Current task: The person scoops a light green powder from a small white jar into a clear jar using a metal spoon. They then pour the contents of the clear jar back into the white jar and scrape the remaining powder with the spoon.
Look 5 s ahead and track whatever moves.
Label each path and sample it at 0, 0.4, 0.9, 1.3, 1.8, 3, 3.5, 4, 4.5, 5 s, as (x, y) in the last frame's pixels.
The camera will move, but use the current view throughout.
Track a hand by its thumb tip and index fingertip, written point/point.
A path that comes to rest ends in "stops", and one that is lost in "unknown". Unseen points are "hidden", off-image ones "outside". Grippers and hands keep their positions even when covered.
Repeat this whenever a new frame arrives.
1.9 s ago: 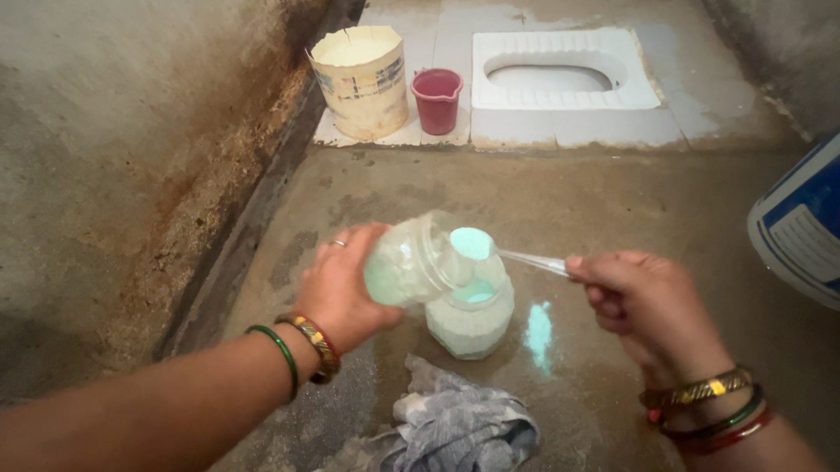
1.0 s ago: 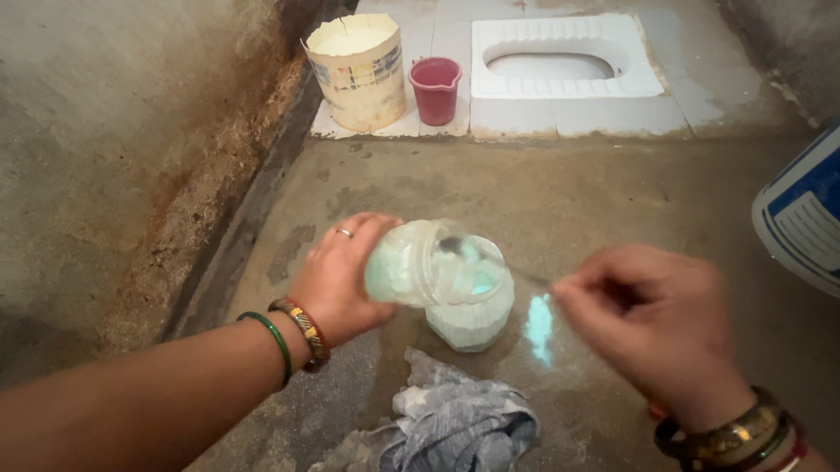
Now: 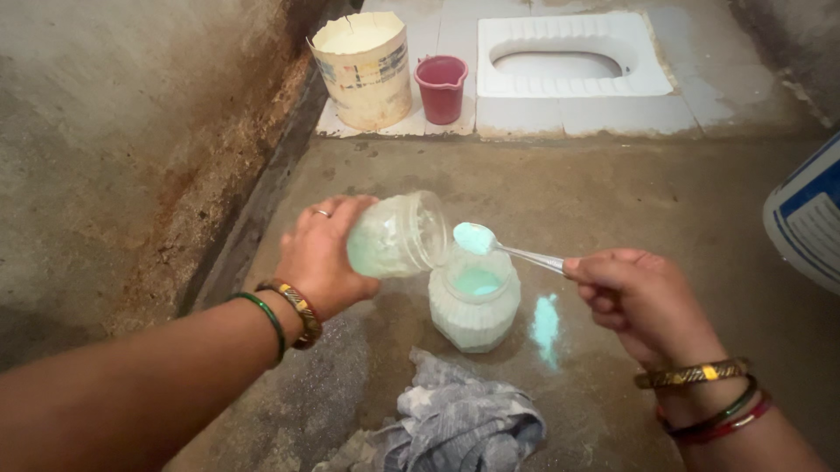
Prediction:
small clear plastic jar: (396, 236) (409, 243) (413, 244) (440, 284) (440, 271) (451, 275) (439, 258) (390, 234) (419, 258) (449, 282)
metal spoon: (520, 254) (514, 272) (546, 236) (477, 286) (477, 289) (492, 274) (485, 282) (522, 260) (551, 238) (531, 245)
left hand: (373, 285)/(373, 200) (380, 284)/(387, 205) (399, 304)/(392, 210) (405, 314)/(428, 227) (405, 313)/(421, 221) (419, 310)/(440, 219) (411, 305)/(426, 210) (365, 284)/(363, 199) (391, 300)/(400, 217) (421, 314)/(443, 228)
right hand: (574, 265)/(586, 282) (546, 297)/(552, 302) (612, 269)/(613, 271) (493, 307)/(506, 302) (512, 295)/(520, 303) (512, 289)/(518, 289) (518, 286)/(528, 297) (566, 276)/(570, 287) (623, 263)/(623, 272) (484, 312)/(486, 316)

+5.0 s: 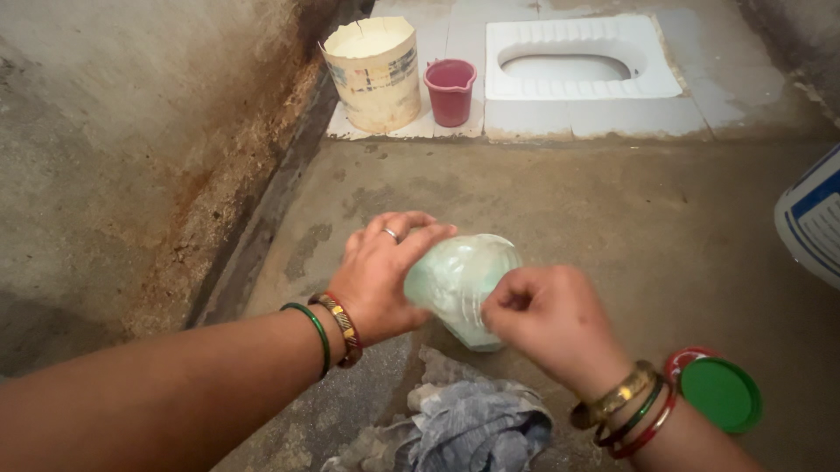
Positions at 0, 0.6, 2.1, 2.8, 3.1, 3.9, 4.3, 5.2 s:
small clear plastic jar: (457, 282) (419, 246) (452, 276) (404, 241) (421, 255) (449, 277) (400, 241) (471, 287)
metal spoon: (537, 246) (517, 253) (482, 300) (529, 272) (550, 250) (487, 292) (527, 253) (514, 257)
left hand: (429, 314)/(451, 229) (398, 297)/(397, 211) (421, 312)/(440, 229) (380, 289)/(375, 209) (394, 297)/(398, 217) (421, 318)/(437, 226) (382, 294)/(368, 217) (437, 321)/(460, 231)
right hand: (491, 312)/(493, 316) (575, 268)/(593, 289) (504, 305)/(509, 311) (565, 296)/(572, 297) (596, 272)/(600, 287) (522, 296)/(523, 302) (583, 270)/(584, 280) (510, 303)/(518, 298)

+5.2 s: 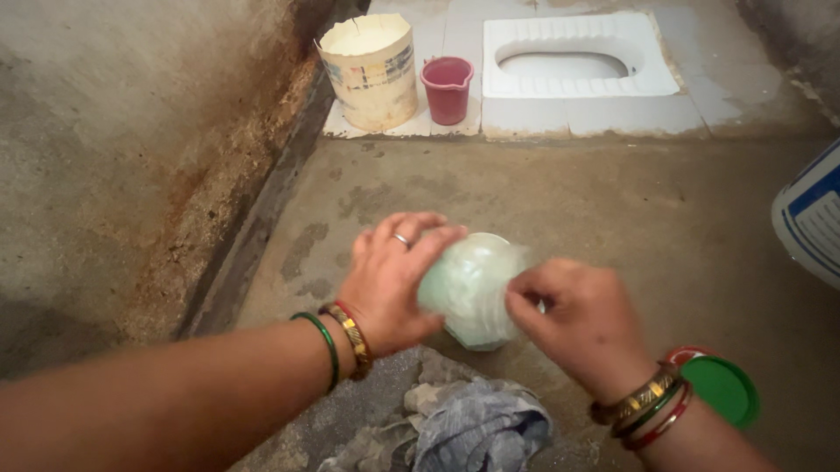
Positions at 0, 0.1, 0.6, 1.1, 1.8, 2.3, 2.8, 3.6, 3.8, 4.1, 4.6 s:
small clear plastic jar: (471, 286) (471, 287) (428, 244) (400, 234) (455, 280) (437, 263) (397, 234) (460, 286) (454, 277) (415, 241) (403, 234)
metal spoon: (514, 255) (512, 256) (504, 259) (531, 269) (488, 283) (488, 275) (531, 272) (496, 288) (487, 293) (507, 262) (526, 268)
left hand: (437, 320)/(459, 229) (438, 320)/(463, 234) (404, 293)/(406, 202) (377, 290)/(371, 203) (422, 313)/(444, 232) (411, 308)/(420, 217) (374, 285)/(369, 203) (427, 317)/(453, 237) (422, 311)/(442, 229) (387, 290)/(386, 208) (383, 287)/(376, 207)
right hand: (511, 302)/(518, 296) (510, 309)/(516, 308) (557, 270)/(565, 287) (572, 287)/(578, 290) (500, 299)/(510, 297) (548, 286)/(545, 295) (566, 299)/(576, 305) (493, 315)/(495, 313) (513, 295)/(516, 303) (567, 271)/(580, 289) (559, 299)/(570, 301)

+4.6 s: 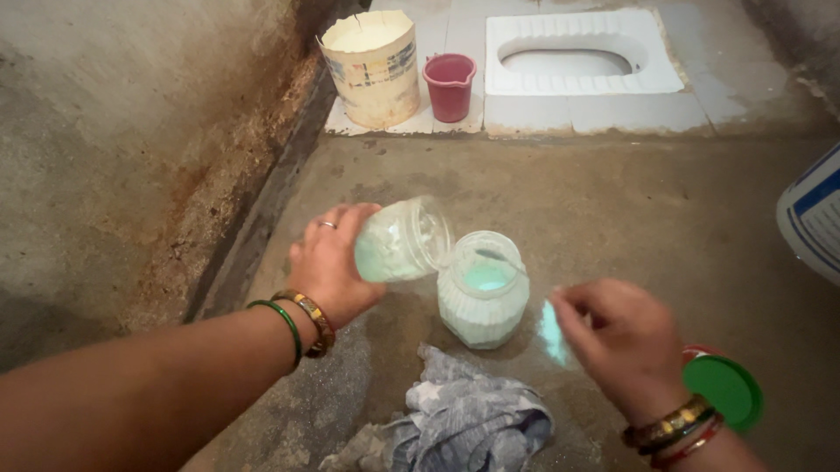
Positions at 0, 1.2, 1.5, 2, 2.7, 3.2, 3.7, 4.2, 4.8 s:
small clear plastic jar: (403, 240) (416, 247) (400, 237) (426, 257) (462, 288) (398, 234) (424, 253) (435, 267) (468, 296)
metal spoon: (525, 274) (497, 277) (533, 268) (526, 272) (491, 306) (529, 268) (526, 284) (554, 262) (521, 271)
left hand: (382, 294)/(375, 213) (400, 300)/(396, 208) (379, 288)/(370, 206) (398, 302)/(408, 213) (425, 322)/(453, 239) (375, 283)/(375, 195) (394, 296)/(402, 208) (402, 303)/(412, 220) (435, 328)/(462, 246)
right hand: (559, 305)/(569, 307) (557, 288)/(569, 305) (574, 285)/(574, 291) (578, 292)/(580, 296) (512, 310)/(517, 319) (584, 282)/(598, 305) (558, 316)/(566, 317) (621, 293)/(616, 302) (493, 323)/(513, 321)

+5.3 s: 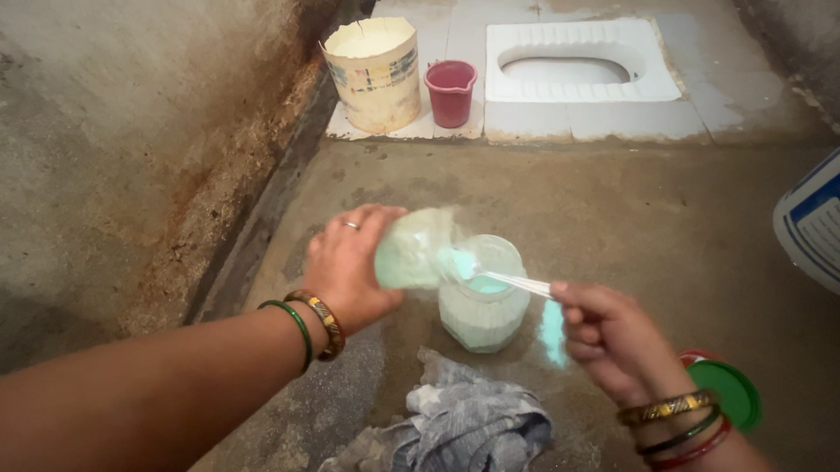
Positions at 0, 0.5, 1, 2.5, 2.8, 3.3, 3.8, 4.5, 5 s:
small clear plastic jar: (424, 249) (417, 251) (444, 280) (418, 243) (431, 271) (432, 254) (453, 281) (459, 274) (429, 268)
metal spoon: (501, 277) (528, 279) (509, 287) (541, 266) (538, 276) (587, 250) (481, 287) (496, 291) (549, 266)
left hand: (397, 298)/(402, 210) (392, 297)/(393, 210) (412, 309)/(430, 231) (397, 296)/(387, 208) (410, 301)/(417, 218) (410, 290)/(402, 203) (415, 312)/(443, 234) (427, 317)/(441, 225) (403, 310)/(409, 227)
right hand: (565, 287)/(579, 310) (561, 315)/(567, 315) (558, 321)/(560, 317) (584, 287)/(581, 291) (578, 301)/(583, 304) (656, 284)/(651, 290) (486, 304)/(497, 305) (552, 297)/(567, 317) (595, 289)/(595, 295)

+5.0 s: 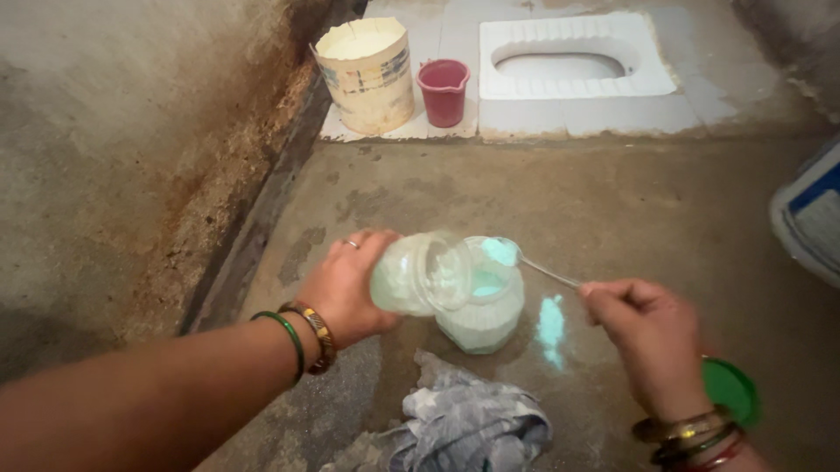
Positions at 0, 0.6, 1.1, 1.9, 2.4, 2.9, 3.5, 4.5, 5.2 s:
small clear plastic jar: (421, 274) (429, 284) (441, 286) (398, 254) (419, 265) (448, 274) (451, 278) (421, 270) (444, 266)
metal spoon: (543, 270) (541, 302) (454, 296) (527, 269) (549, 270) (463, 281) (474, 291) (520, 291) (585, 252)
left hand: (395, 317)/(400, 232) (403, 313)/(415, 236) (406, 317)/(429, 237) (376, 304)/(376, 221) (391, 304)/(399, 221) (414, 311)/(433, 228) (415, 314)/(438, 225) (392, 310)/(404, 222) (435, 301)/(430, 210)
right hand: (590, 293)/(590, 299) (615, 318)/(615, 332) (459, 306)/(465, 306) (585, 284)/(594, 299) (593, 300)/(596, 304) (471, 298)/(477, 298) (507, 291)/(518, 303) (547, 317)/(554, 317) (654, 289)/(650, 293)

